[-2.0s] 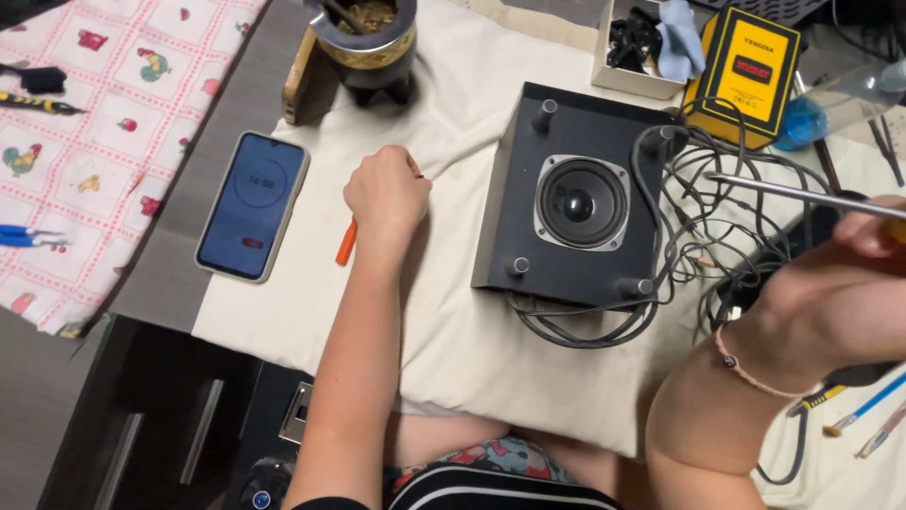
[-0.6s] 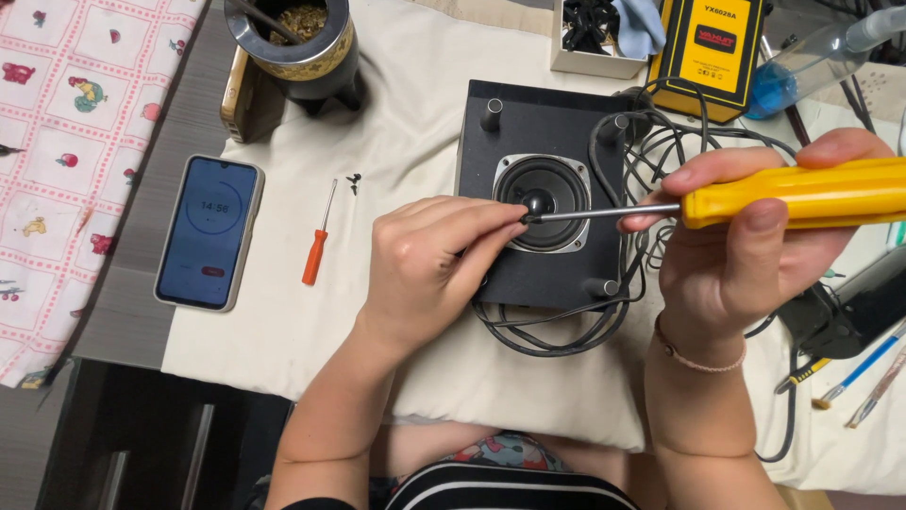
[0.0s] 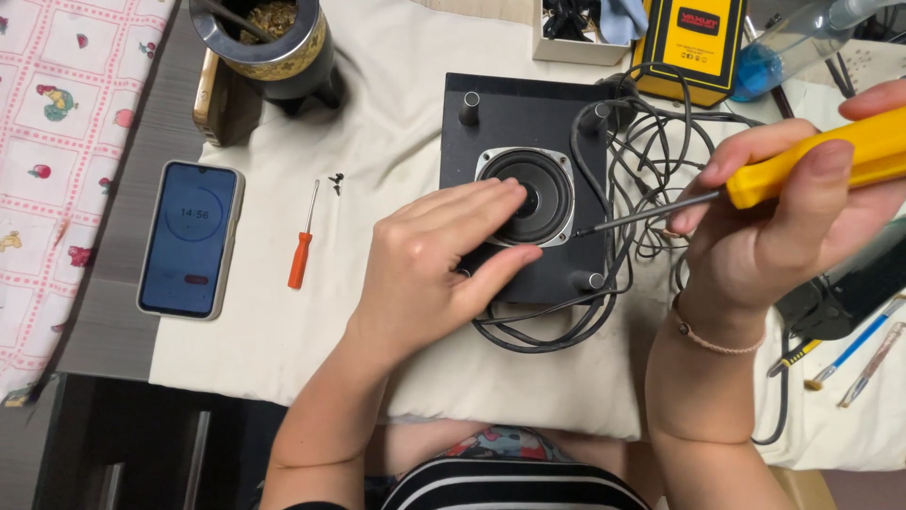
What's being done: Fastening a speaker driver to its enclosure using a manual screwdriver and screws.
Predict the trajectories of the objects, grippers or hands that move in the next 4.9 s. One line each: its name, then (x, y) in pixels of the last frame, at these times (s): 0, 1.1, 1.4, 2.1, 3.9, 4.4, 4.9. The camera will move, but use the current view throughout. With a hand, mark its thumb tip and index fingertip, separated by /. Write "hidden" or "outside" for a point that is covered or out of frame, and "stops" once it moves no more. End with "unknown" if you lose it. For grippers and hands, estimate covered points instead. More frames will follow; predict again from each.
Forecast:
large yellow-handled screwdriver: (786, 173) (729, 186) (709, 156) (701, 174) (659, 187) (675, 204) (682, 180)
left hand: (539, 250)/(525, 200) (517, 221)/(506, 243) (536, 238)/(522, 225) (739, 208)/(811, 104) (680, 238)/(696, 169) (619, 245)/(632, 214) (640, 227)/(615, 228)
right hand: (841, 141)/(835, 118) (715, 178)/(760, 155) (657, 160)/(716, 123) (601, 217)/(594, 172) (655, 180)/(771, 136) (670, 144)/(668, 152) (630, 220)/(689, 107)

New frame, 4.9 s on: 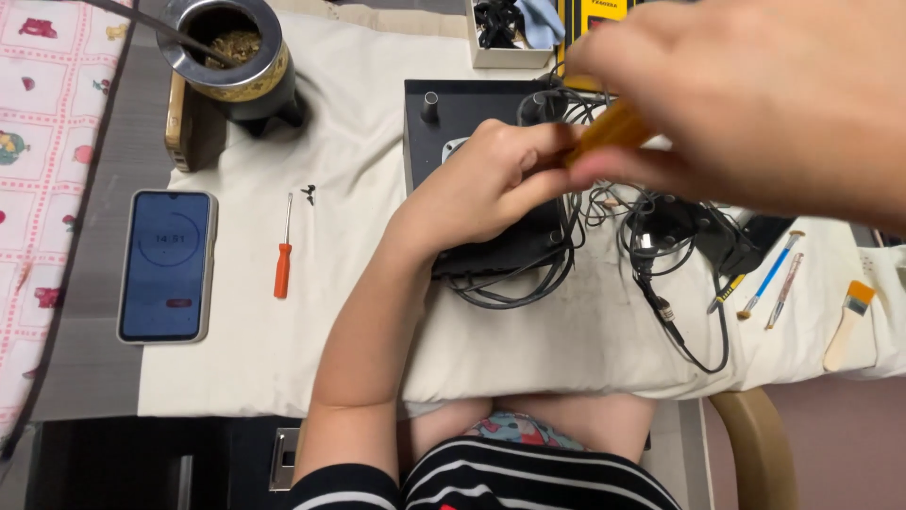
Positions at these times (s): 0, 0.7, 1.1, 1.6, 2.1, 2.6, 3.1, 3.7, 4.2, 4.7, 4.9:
large yellow-handled screwdriver: (609, 133) (589, 163) (577, 145) (584, 147) (592, 149) (606, 150) (606, 146) (585, 149) (557, 196) (605, 171) (596, 182)
left hand: (584, 173)/(566, 179) (602, 190)/(584, 159) (557, 194)/(564, 186) (553, 178)/(567, 177) (576, 190)/(543, 163) (582, 190)/(601, 163) (537, 196)/(517, 203) (563, 188)/(573, 159) (506, 191)/(499, 92) (462, 203)/(442, 76) (461, 201)/(442, 76)
right hand: (576, 171)/(605, 79) (583, 115)/(674, 146) (561, 63)/outside (561, 34)/(560, 132) (616, 167)/(603, 83) (571, 174)/(638, 99) (664, 61)/(554, 99) (621, 104)/(584, 112) (589, 209)/(621, 164) (580, 174)/(653, 187) (615, 193)/(625, 136)

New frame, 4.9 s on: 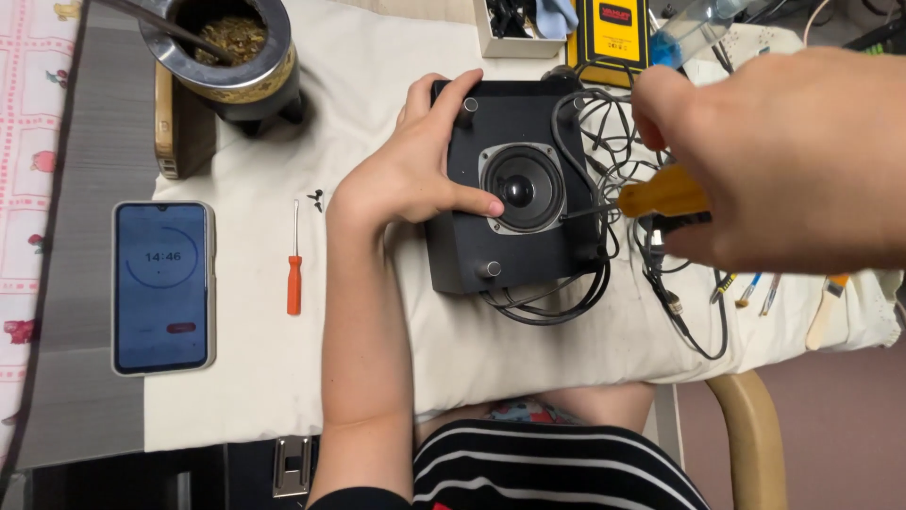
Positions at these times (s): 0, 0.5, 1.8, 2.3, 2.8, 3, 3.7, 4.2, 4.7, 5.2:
large yellow-handled screwdriver: (660, 195) (658, 206) (673, 210) (612, 201) (649, 193) (647, 177) (637, 204) (636, 208) (635, 213) (620, 210)
right hand: (685, 209)/(691, 148) (669, 195)/(713, 155) (675, 196)/(746, 222) (654, 205)/(669, 174) (632, 181)/(740, 208) (640, 210)/(686, 146) (670, 182)/(711, 163) (590, 187)/(699, 187) (690, 210)/(639, 188) (713, 194)/(717, 216)

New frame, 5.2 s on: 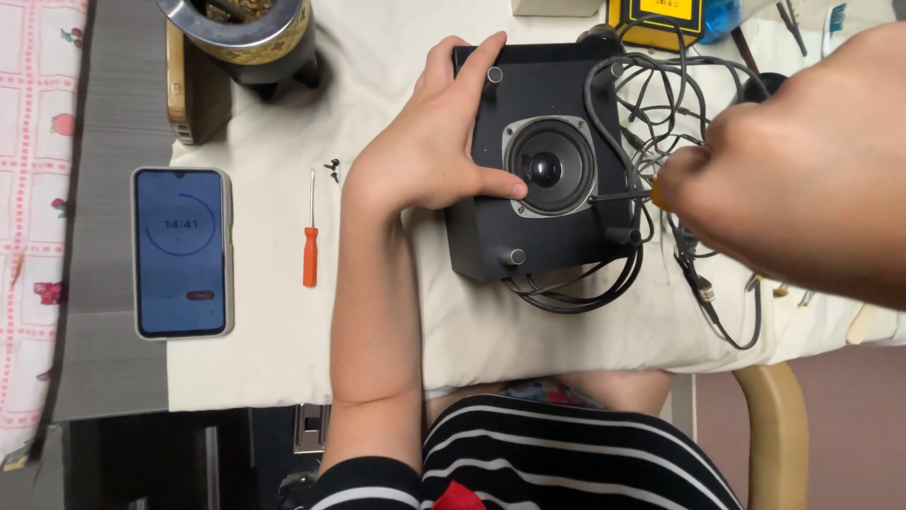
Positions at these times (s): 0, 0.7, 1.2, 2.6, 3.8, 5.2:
large yellow-handled screwdriver: (661, 194) (719, 203) (680, 210) (848, 83) (690, 196) (773, 184)
small black screw: (592, 200) (591, 206) (591, 205) (649, 166) hidden hidden
left hand: (525, 197)/(500, 38) (520, 201)/(493, 46) (526, 214)/(506, 40) (522, 211)/(501, 40) (620, 207)/(626, 213) (628, 207)/(614, 214)
right hand: (772, 182)/(775, 207) (776, 202)/(745, 152) (741, 186)/(753, 177) (813, 131)/(755, 178) (753, 210)/(630, 182) (824, 116)/(794, 113)

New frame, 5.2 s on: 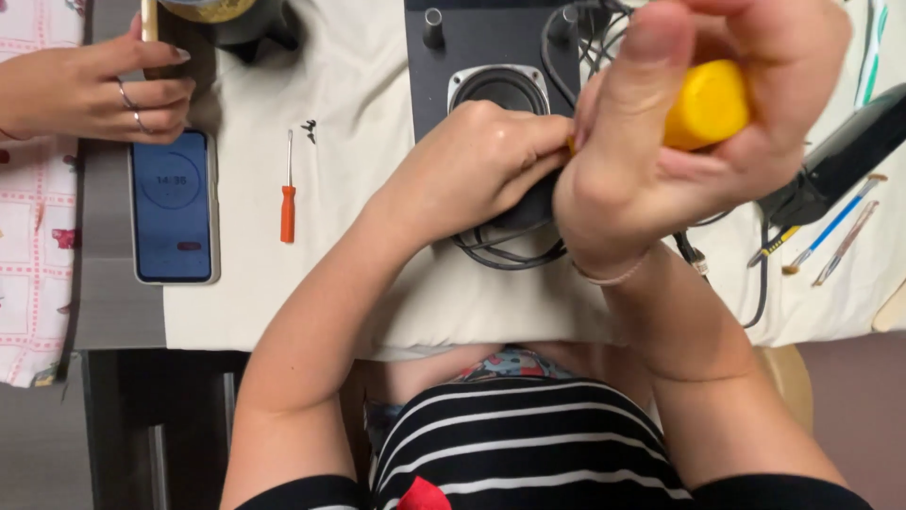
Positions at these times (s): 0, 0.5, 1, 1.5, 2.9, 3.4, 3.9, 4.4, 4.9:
large yellow-handled screwdriver: (682, 113) (625, 27) (652, 134) (743, 93) (611, 85) (729, 105) (645, 121) (677, 156) (675, 135)
left hand: (568, 155)/(556, 163) (538, 141)/(551, 155) (558, 158)/(536, 165) (576, 154)/(583, 154) (549, 164)/(562, 171) (562, 156)/(568, 156) (555, 169)/(549, 174) (581, 158)/(557, 163) (312, 178)/(303, 152)
right hand: (649, 8)/(654, 18) (561, 34)/(506, 108) (706, 134)/(566, 164) (585, 56)/(545, 58) (679, 50)/(513, 104) outside/(668, 40) (774, 107)/(550, 159) (843, 124)/(689, 102) (716, 104)/(686, 104)

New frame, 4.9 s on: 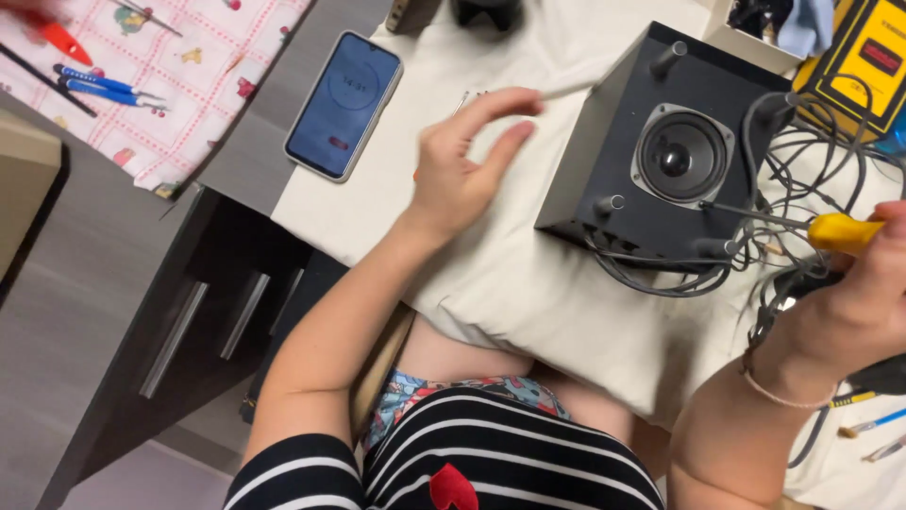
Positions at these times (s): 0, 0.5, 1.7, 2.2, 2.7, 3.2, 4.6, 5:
large yellow-handled screwdriver: (844, 234) (860, 247) outside outside outside outside (811, 94) (845, 71)
small black screw: hidden hidden (665, 162) (695, 186) (692, 189) (663, 170) hidden hidden
left hand: (524, 123)/(530, 98) (485, 115)/(468, 119) (656, 163)/(654, 158) (680, 183)/(680, 183) (681, 186)/(679, 185) (662, 189)/(664, 164) (878, 143)/outside (861, 79)/(864, 2)
right hand: outside/(864, 212) (883, 218)/(853, 225) outside outside outside (898, 128)/(902, 125) (697, 97)/(734, 140) (876, 86)/outside

